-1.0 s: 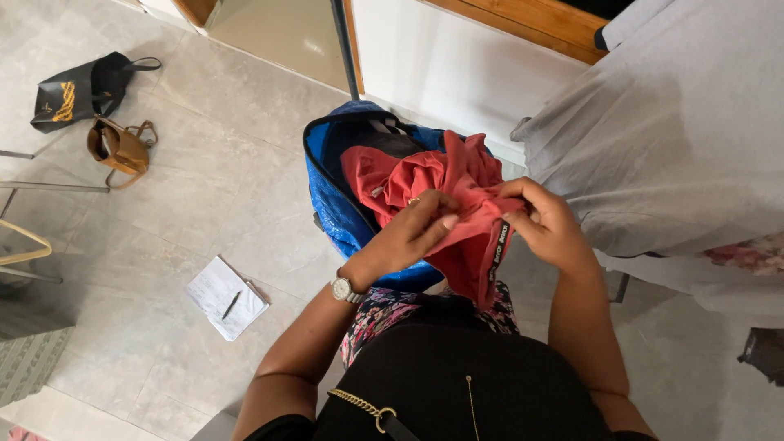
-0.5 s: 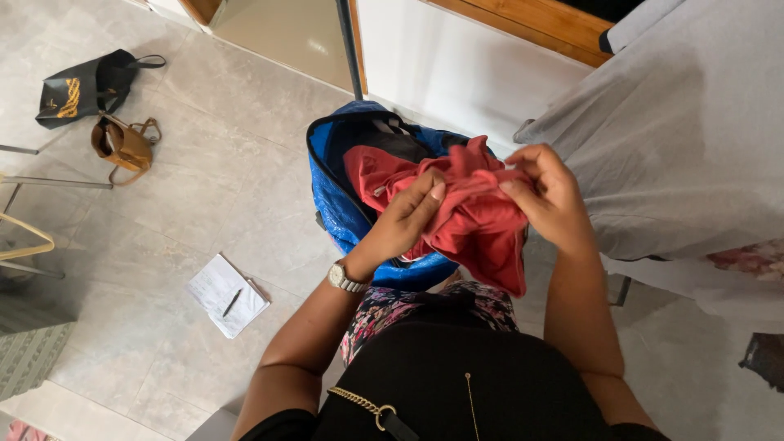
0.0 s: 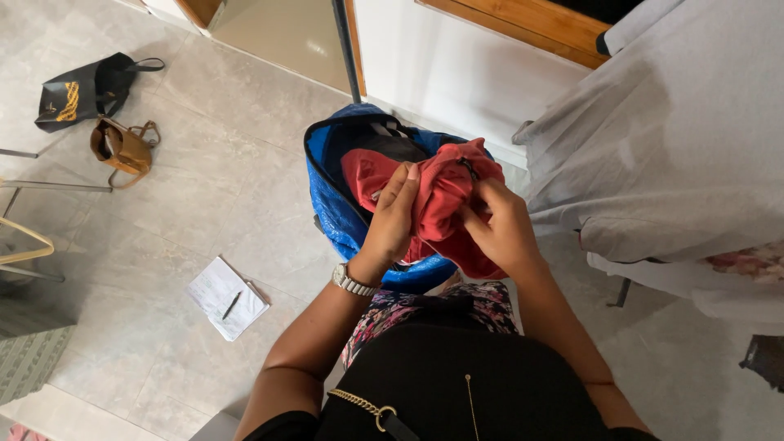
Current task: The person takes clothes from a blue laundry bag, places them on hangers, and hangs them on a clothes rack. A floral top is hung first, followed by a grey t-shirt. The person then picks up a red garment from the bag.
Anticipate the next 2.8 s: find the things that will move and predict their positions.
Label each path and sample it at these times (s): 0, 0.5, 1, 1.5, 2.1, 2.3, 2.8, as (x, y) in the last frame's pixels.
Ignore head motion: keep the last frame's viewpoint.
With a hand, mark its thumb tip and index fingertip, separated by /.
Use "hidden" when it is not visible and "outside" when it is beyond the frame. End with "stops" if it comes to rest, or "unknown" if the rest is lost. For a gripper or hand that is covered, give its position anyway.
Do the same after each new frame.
red garment: (446, 205) (442, 189) (463, 197) (443, 199) (419, 222) (413, 233) (416, 242)
left hand: (412, 166)/(429, 181) (408, 135)/(389, 121) (439, 187)/(434, 180) (379, 162)/(383, 163) (385, 223)/(387, 223) (359, 214)/(362, 214) (377, 231)/(384, 222)
right hand: (456, 207)/(465, 197) (488, 192)/(489, 186) (506, 197)/(511, 189) (518, 187)/(526, 178) (442, 233)/(444, 228) (462, 233)/(464, 233) (473, 228)/(465, 221)

